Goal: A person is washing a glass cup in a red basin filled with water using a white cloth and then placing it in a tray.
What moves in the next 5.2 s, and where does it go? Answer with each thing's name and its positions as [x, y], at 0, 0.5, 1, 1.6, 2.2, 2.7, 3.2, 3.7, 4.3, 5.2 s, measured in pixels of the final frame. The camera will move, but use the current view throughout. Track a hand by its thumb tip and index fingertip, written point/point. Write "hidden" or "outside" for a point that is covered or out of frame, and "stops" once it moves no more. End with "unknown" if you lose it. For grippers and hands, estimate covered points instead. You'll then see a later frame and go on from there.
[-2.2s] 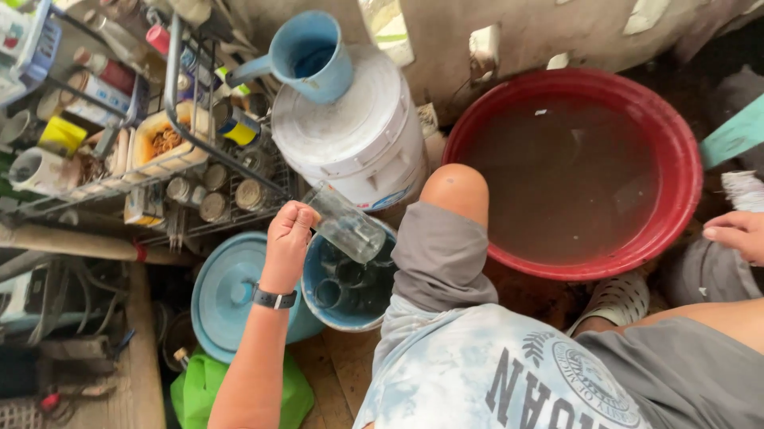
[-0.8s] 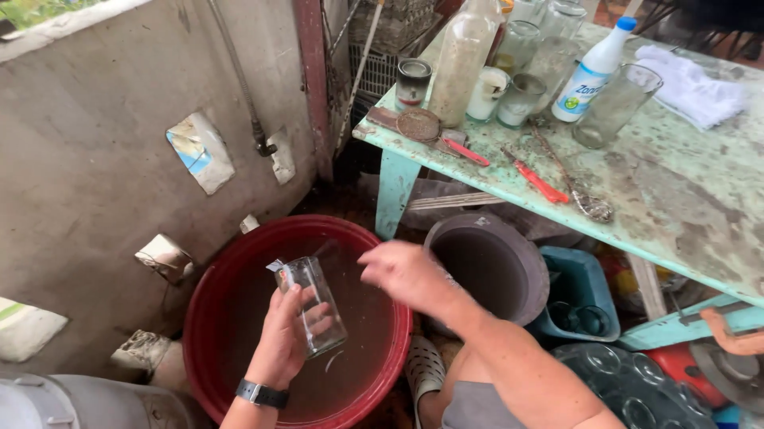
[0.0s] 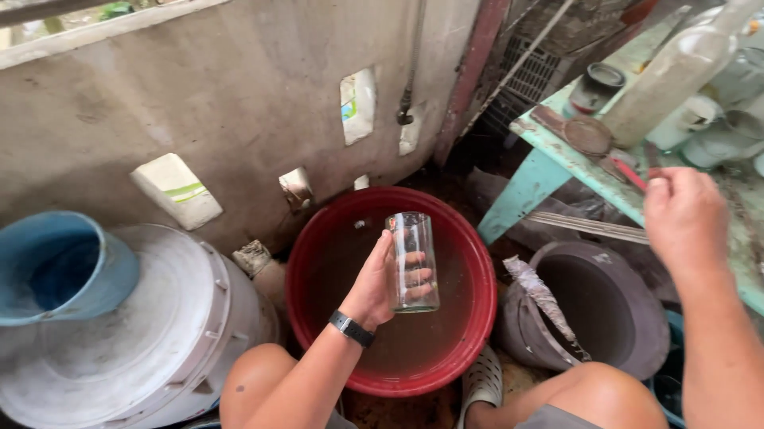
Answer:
clear glass cup: [413, 262] [409, 258] [416, 269] [420, 273] [424, 275] [423, 276] [426, 276] [425, 275] [416, 266] [415, 268]
left hand: [389, 230]/[413, 234] [378, 236]/[410, 235] [398, 241]/[425, 240] [404, 246]/[426, 245] [410, 247]/[425, 244] [409, 247]/[422, 247] [417, 250]/[424, 246] [413, 249]/[423, 248] [405, 246]/[412, 238] [403, 247]/[402, 240]
right hand: [661, 184]/[657, 177] [466, 244]/[457, 226] [458, 264]/[446, 240] [461, 261]/[450, 239] [456, 268]/[444, 247] [456, 269]/[445, 246] [458, 270]/[446, 246] [462, 269]/[449, 245] [452, 285]/[430, 268] [455, 279]/[434, 269]

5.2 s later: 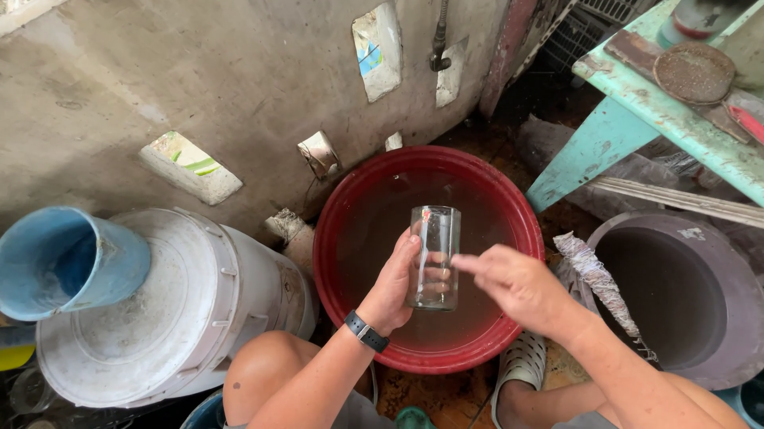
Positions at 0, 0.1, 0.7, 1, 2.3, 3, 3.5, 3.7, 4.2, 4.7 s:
clear glass cup: [434, 259] [434, 258] [436, 258] [438, 260] [445, 269] stops
left hand: [418, 237]/[422, 224] [417, 237]/[423, 225] [422, 238]/[427, 229] [422, 239]/[431, 231] [435, 248]/[440, 238] [435, 248]/[439, 239] [440, 251]/[441, 238] [440, 249]/[441, 238] [443, 251]/[438, 237] [446, 253]/[438, 239]
right hand: [479, 279]/[452, 266] [479, 281]/[451, 268] [478, 278]/[448, 268] [475, 278]/[448, 269] [483, 266]/[462, 247] [482, 265]/[462, 248] [488, 260]/[464, 242] [485, 263]/[464, 245] [488, 261]/[466, 248] [481, 271]/[460, 258]

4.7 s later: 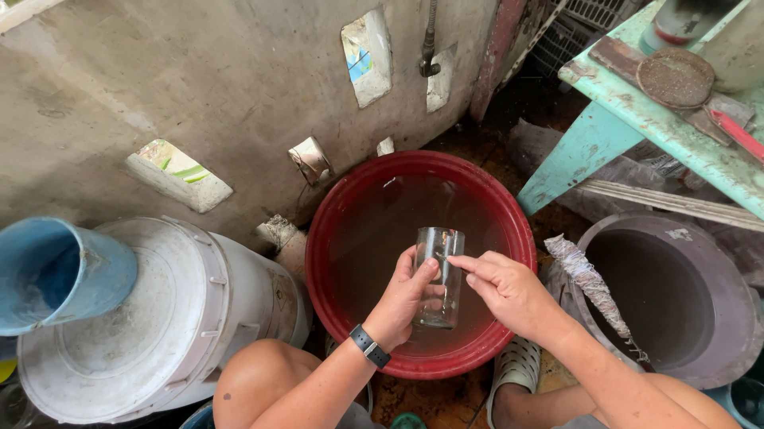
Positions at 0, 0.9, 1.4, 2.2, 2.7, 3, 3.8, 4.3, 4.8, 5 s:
clear glass cup: [438, 278] [439, 278] [440, 277] [442, 277] [443, 276] [440, 274] [436, 263] stops
small metal scraper blade: hidden [459, 238] [460, 238] [462, 245] [464, 250] [469, 239] hidden hidden hidden [474, 230]
left hand: [437, 258]/[430, 244] [449, 279]/[432, 247] [451, 280]/[430, 247] [451, 279]/[432, 246] [448, 275]/[433, 247] [443, 271]/[433, 247] [424, 251]/[432, 247] stops
right hand: [472, 276]/[451, 263] [480, 263]/[460, 245] [481, 262]/[463, 244] [481, 267]/[460, 247] [477, 264]/[460, 246] [483, 255]/[463, 234] [466, 292]/[435, 282] [484, 262]/[463, 243] [478, 270]/[459, 254] [486, 252]/[471, 230]

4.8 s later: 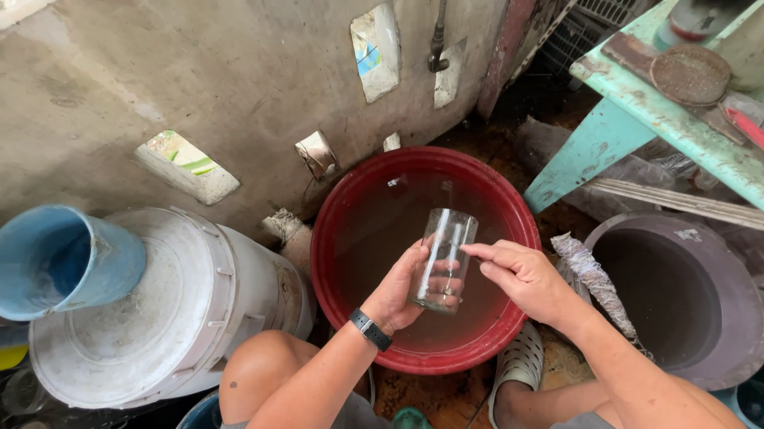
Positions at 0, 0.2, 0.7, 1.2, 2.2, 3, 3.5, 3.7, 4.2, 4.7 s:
left hand: [429, 246]/[440, 234] [429, 247]/[441, 233] [432, 248]/[440, 232] [436, 251]/[442, 235] [437, 252]/[441, 234] [436, 248]/[442, 233] [438, 255]/[438, 232] [436, 253]/[438, 231] [442, 261]/[444, 239] [441, 260]/[447, 244]
right hand: [484, 267]/[465, 250] [493, 250]/[478, 227] [495, 248]/[478, 228] [495, 249]/[479, 229] [485, 264]/[465, 248] [493, 252]/[476, 233] [493, 253]/[475, 236] [480, 273]/[461, 259] [486, 266]/[466, 246] [499, 247]/[482, 228]

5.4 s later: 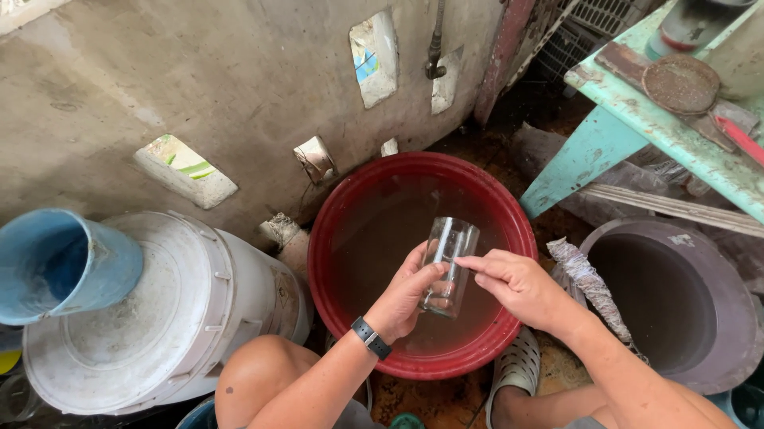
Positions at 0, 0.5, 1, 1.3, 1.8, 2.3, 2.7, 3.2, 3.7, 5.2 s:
left hand: [446, 266]/[440, 241] [437, 261]/[440, 242] [442, 267]/[440, 244] [442, 268]/[443, 245] [430, 254]/[437, 239] [434, 255]/[435, 239] stops
right hand: [480, 277]/[460, 263] [484, 261]/[464, 244] [494, 255]/[474, 236] [494, 258]/[474, 239] [487, 271]/[465, 255] [485, 274]/[459, 261] [469, 297]/[442, 289] [491, 258]/[471, 241] [477, 284]/[451, 273] [493, 249]/[478, 229]

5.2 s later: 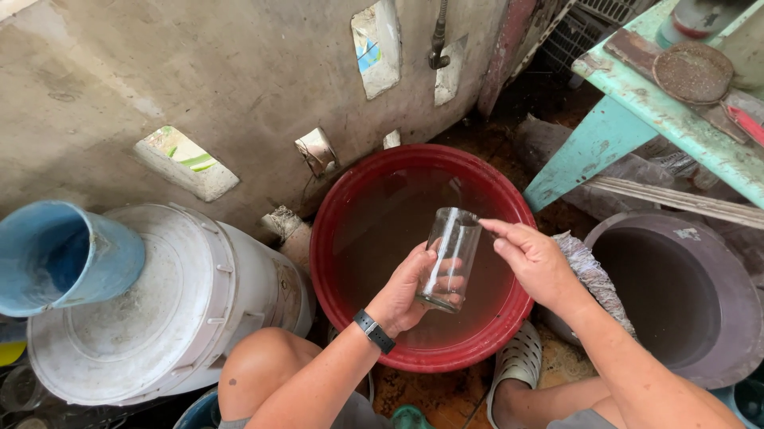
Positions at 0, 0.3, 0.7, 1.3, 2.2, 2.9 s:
right hand: [497, 242]/[481, 222] [487, 250]/[472, 231] [495, 244]/[479, 225] [487, 250]/[469, 229] [483, 257]/[465, 240] [484, 261]/[464, 240]

